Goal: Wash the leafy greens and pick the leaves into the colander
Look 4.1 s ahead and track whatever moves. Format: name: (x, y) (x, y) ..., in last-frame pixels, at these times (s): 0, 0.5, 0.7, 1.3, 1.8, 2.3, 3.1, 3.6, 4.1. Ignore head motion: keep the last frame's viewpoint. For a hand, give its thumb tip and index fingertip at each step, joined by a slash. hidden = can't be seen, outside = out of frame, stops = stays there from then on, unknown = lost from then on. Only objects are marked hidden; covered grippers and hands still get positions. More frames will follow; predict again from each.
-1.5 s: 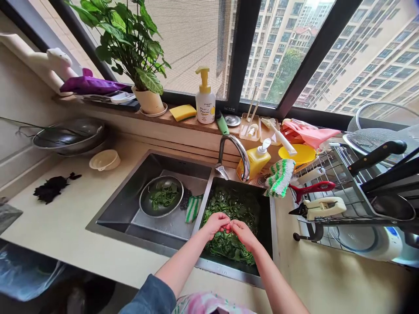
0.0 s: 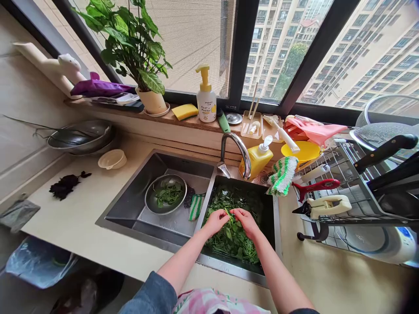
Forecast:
leafy green sprig: (230, 223) (228, 225) (228, 227) (239, 229) (231, 230) (237, 234) (237, 238) (233, 240) (240, 241)
left hand: (229, 217)/(228, 220) (232, 214)/(228, 216) (231, 216)/(227, 217) (220, 213)/(218, 215) (220, 215)/(218, 216) (222, 216)/(219, 217) (228, 223)/(230, 222) (230, 229)/(232, 231) (229, 228)/(232, 231)
right hand: (233, 211)/(229, 213) (231, 218)/(229, 220) (231, 219)/(229, 221) (254, 208)/(251, 210) (234, 229)/(235, 234) (237, 229)/(238, 232) (237, 223)/(234, 224) (233, 222)/(232, 224) (241, 221)/(239, 220)

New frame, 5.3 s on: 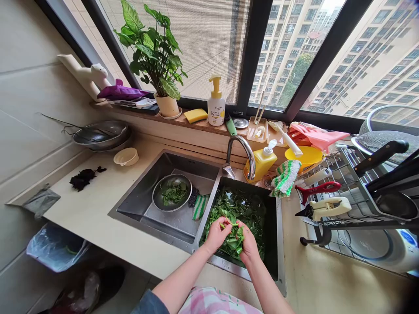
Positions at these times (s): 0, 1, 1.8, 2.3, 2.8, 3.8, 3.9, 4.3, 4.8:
leafy green sprig: (234, 235) (230, 227) (229, 237) (231, 243) (246, 239) (236, 230) (235, 230) (231, 220) (222, 223)
left hand: (232, 225)/(231, 225) (224, 212)/(223, 214) (230, 223)/(228, 224) (232, 228)/(232, 231) (217, 220)/(219, 222) (232, 223)/(236, 222) (233, 222)/(236, 224) (218, 203)/(218, 206) (221, 207)/(219, 211)
right hand: (239, 224)/(236, 223) (233, 225)/(232, 224) (234, 225)/(233, 229) (236, 224)/(237, 229) (246, 224)/(246, 225) (236, 224)/(238, 228) (233, 223)/(236, 227) (246, 221)/(247, 225) (226, 224)/(225, 219)

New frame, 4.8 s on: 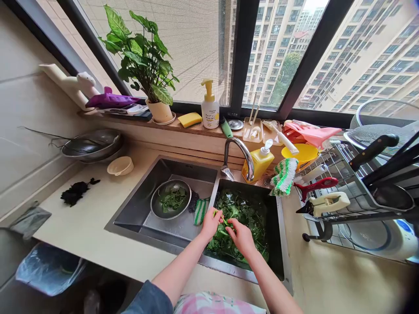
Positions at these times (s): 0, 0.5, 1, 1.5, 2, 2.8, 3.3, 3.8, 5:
leafy green sprig: (225, 227) (223, 228) (225, 233) (237, 234) (232, 240) (180, 202) hidden hidden hidden
green stem scraps: hidden hidden hidden (222, 226) (219, 221) (128, 256) hidden hidden hidden
left hand: (223, 211)/(221, 214) (227, 216)/(225, 214) (229, 223)/(226, 222) (226, 223)/(218, 223) (225, 223)/(229, 223) (129, 246)/(132, 247) unknown
right hand: (229, 228)/(227, 222) (230, 231)/(226, 229) (229, 228)/(226, 234) (240, 221)/(238, 228) (238, 231)/(236, 231) (180, 193)/(182, 199) (184, 196)/(185, 197) (232, 239)/(231, 236) (234, 229)/(234, 236)

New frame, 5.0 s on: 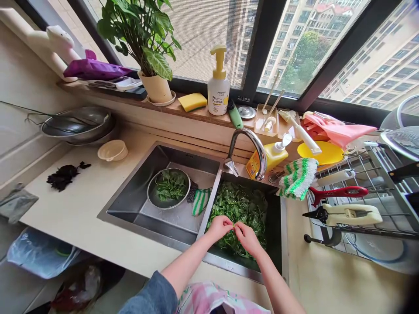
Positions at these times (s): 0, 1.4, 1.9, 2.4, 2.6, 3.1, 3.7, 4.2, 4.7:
leafy green sprig: (233, 230) (251, 228) hidden hidden hidden hidden hidden hidden hidden
leafy green sprig: hidden hidden hidden (235, 229) (233, 227) (229, 213) (231, 222) (234, 229) (233, 233)
left hand: (232, 227)/(233, 226) (227, 218)/(224, 219) (227, 227)/(225, 229) (237, 225)/(234, 232) (234, 229)/(230, 234) (228, 226)/(227, 229) (233, 233)/(228, 235) (234, 235)/(231, 236) (228, 232)/(228, 235)
right hand: (235, 227)/(234, 234) (250, 220)/(246, 220) (236, 208)/(235, 203) (235, 231)/(232, 224) (242, 233)/(237, 219) (244, 222)/(241, 221) (237, 227)/(234, 225) (244, 219)/(242, 225) (239, 231)/(233, 231)

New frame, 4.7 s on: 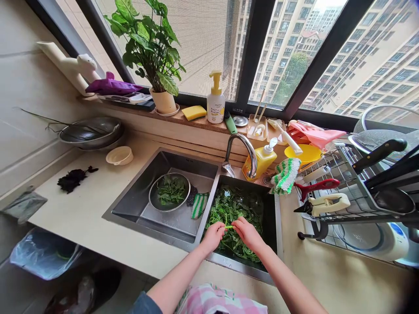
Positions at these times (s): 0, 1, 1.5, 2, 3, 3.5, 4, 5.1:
leafy green sprig: (230, 229) (230, 229) (228, 234) (230, 235) (175, 200) hidden hidden hidden
left hand: (225, 228)/(226, 231) (228, 225)/(228, 231) (232, 227)/(229, 233) (230, 232)/(228, 239) (82, 237)/(89, 233) (65, 237)/(55, 241) unknown
right hand: (235, 226)/(231, 227) (235, 227)/(233, 228) (237, 223)/(234, 229) (232, 232)/(229, 236) (179, 189)/(179, 192) (190, 200)/(190, 199) (233, 218)/(232, 218) (231, 223)/(231, 218)

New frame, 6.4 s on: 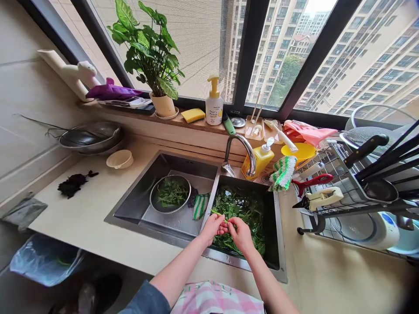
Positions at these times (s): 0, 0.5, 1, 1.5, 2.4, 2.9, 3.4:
leafy green sprig: (224, 222) (217, 217) (216, 218) (219, 219) hidden hidden hidden
leafy green sprig: hidden hidden hidden (242, 217) (232, 229) (228, 226) (227, 230)
left hand: (227, 214)/(225, 220) (226, 218)/(222, 220) (223, 224)/(222, 224) (228, 223)/(227, 223) (231, 221)/(230, 223) (229, 226)/(228, 230) (226, 224)/(225, 229)
right hand: (230, 224)/(227, 225) (248, 219)/(247, 222) (245, 210)/(247, 213) (245, 211)/(243, 215) (231, 222)/(231, 222) (230, 227)/(228, 231) (226, 228)/(226, 234)

